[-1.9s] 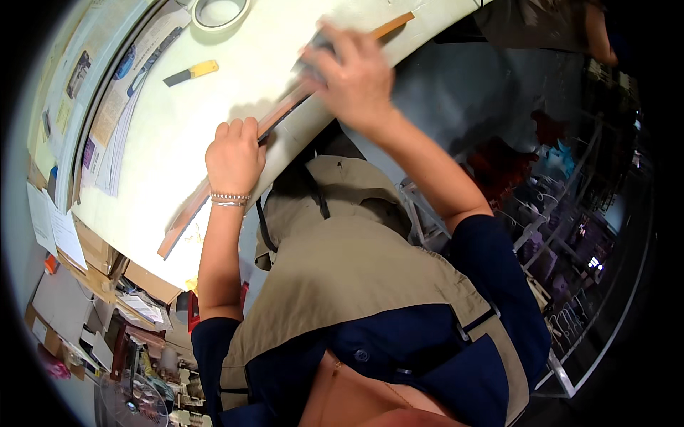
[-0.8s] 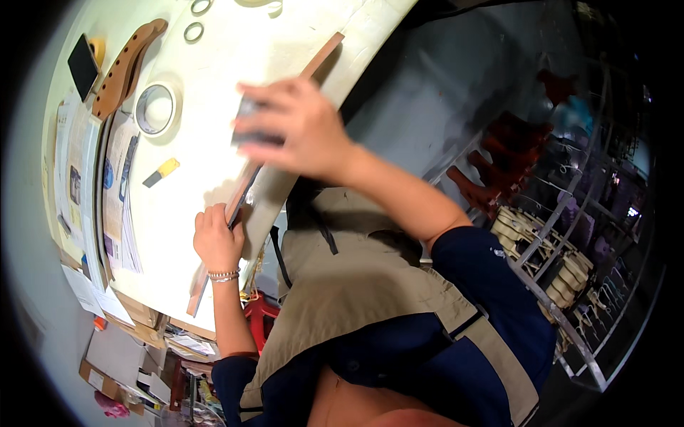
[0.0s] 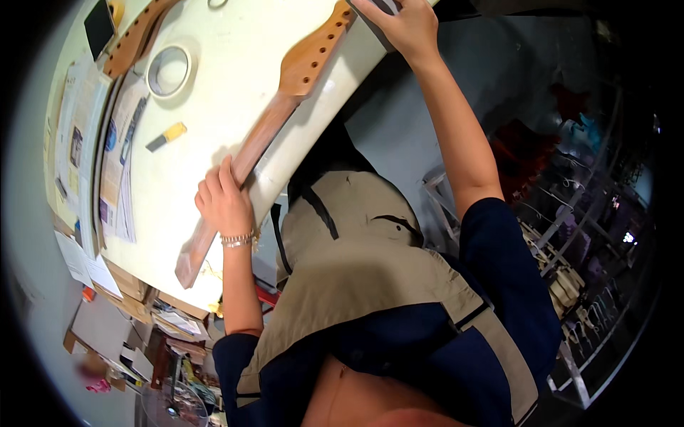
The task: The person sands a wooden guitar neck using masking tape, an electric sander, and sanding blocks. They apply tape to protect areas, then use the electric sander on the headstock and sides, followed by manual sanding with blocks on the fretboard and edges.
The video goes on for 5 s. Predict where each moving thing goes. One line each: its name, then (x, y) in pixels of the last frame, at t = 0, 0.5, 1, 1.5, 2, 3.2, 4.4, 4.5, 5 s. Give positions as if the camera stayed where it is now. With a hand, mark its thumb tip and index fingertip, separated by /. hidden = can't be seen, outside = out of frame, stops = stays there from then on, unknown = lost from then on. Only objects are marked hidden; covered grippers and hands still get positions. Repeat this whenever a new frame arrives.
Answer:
wooden guitar neck with dark fretboard: (256, 146) (258, 147) (255, 149) (258, 148) (261, 142) (260, 141) (263, 151) (263, 150) (271, 142)
gray and blue sanding block: (378, 17) (343, 28) (311, 41) (287, 64) outside outside (294, 114) (284, 149) (310, 72)
left hand: (238, 183)/(224, 157) (259, 168)/(231, 156) (259, 166)/(231, 154) (261, 169)/(232, 156) (260, 170)/(231, 156) (258, 170)/(231, 155) (257, 170)/(248, 147) (256, 171)/(249, 150) (251, 169)/(249, 151)
right hand: (362, 2)/outside outside (291, 51)/(300, 39) (276, 76)/(279, 62) outside outside (287, 126)/(281, 111) (277, 165)/(273, 148) (295, 90)/(293, 74)

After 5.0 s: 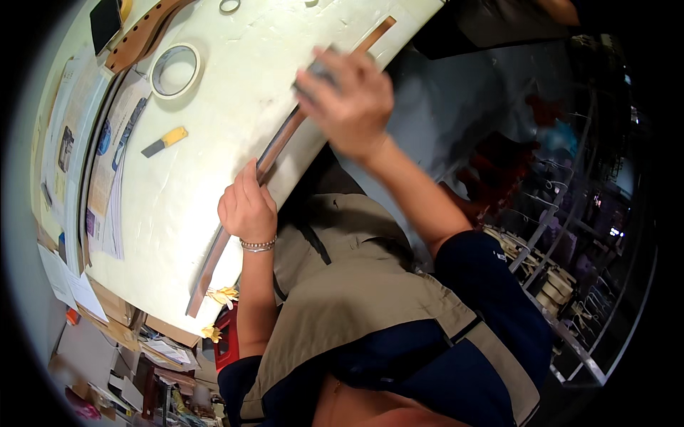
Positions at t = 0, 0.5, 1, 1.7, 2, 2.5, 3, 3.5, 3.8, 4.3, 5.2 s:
wooden guitar neck with dark fretboard: (274, 151) (274, 154) (276, 150) (277, 143) (280, 139) (278, 139) (278, 136) (265, 152) (263, 162) stops
gray and blue sanding block: (321, 77) (345, 46) (331, 67) (403, 22) (402, 29) (418, 31) (389, 20) (372, 59) (363, 80) (386, 114) (356, 87)
left hand: (252, 179)/(251, 159) (251, 180)/(251, 163) (252, 180)/(254, 160) (249, 184)/(249, 162) (248, 188)/(247, 167) (252, 181)/(249, 164) (250, 182)/(247, 164) (252, 181)/(257, 163) (299, 146)/(258, 121) (307, 146)/(271, 120) (239, 122)/(204, 126)
right hand: (304, 95)/(305, 78) (328, 57)/(332, 39) (314, 85)/(316, 61) (389, 13)/outside (391, 12)/(389, 4) (413, 10)/(413, 5) (373, 24)/(382, 13) (392, 8)/outside (345, 80)/(354, 66) (379, 125)/(378, 111) (359, 100)/(351, 90)

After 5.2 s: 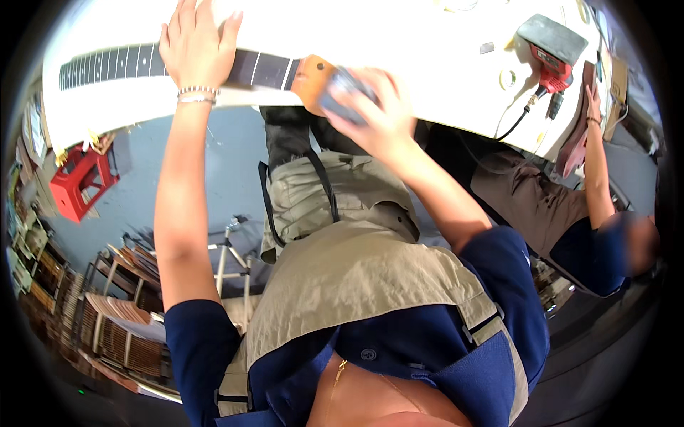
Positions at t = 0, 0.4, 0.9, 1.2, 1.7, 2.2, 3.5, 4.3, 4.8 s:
wooden guitar neck with dark fretboard: (219, 64) (216, 57) (220, 62) (218, 62) (222, 58) (226, 58) (221, 56) (215, 54) (208, 55)
gray and blue sanding block: (348, 97) (315, 66) (365, 99) (351, 103) (302, 89) (330, 111) (297, 96) (328, 86) (311, 72)
left hand: (241, 12)/outside (230, 9)/outside (228, 11)/outside (226, 11)/outside (228, 7)/outside (232, 8)/outside (222, 7)/outside (229, 9)/outside (223, 9)/outside
right hand: (339, 108)/(341, 95) (315, 81)/(312, 67) (356, 117)/(356, 103) (344, 120)/(347, 108) (293, 106)/(291, 92) (314, 122)/(315, 110) (290, 115)/(291, 101) (310, 95)/(313, 83) (305, 92)/(307, 78)

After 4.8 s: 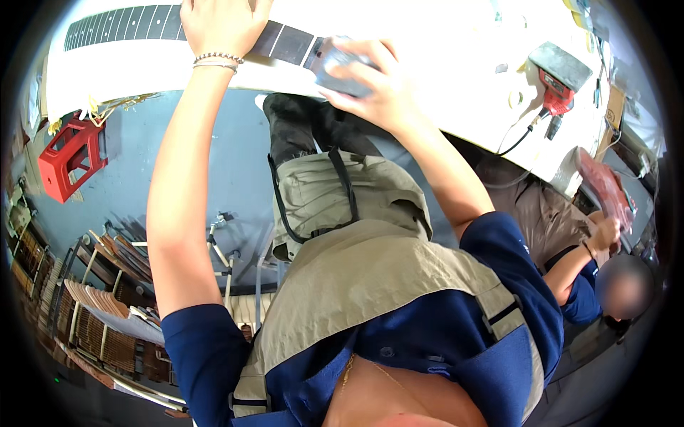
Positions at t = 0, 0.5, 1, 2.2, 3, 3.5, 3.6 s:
wooden guitar neck with dark fretboard: (240, 32) (238, 27) (244, 30) (224, 31) hidden (179, 241) (183, 239)
gray and blue sanding block: (345, 68) (334, 58) (353, 77) (478, 50) (473, 45) stops
black air blow gun: (555, 125) (555, 125) (555, 125) (555, 125) (553, 75) (595, 121) (573, 125)
right hand: (334, 88)/(342, 73) (326, 71)/(327, 58) (344, 95)/(348, 80) (452, 50)/(486, 46) (549, 87)/(554, 87) (573, 140)/(563, 105) (548, 152)/(540, 114)

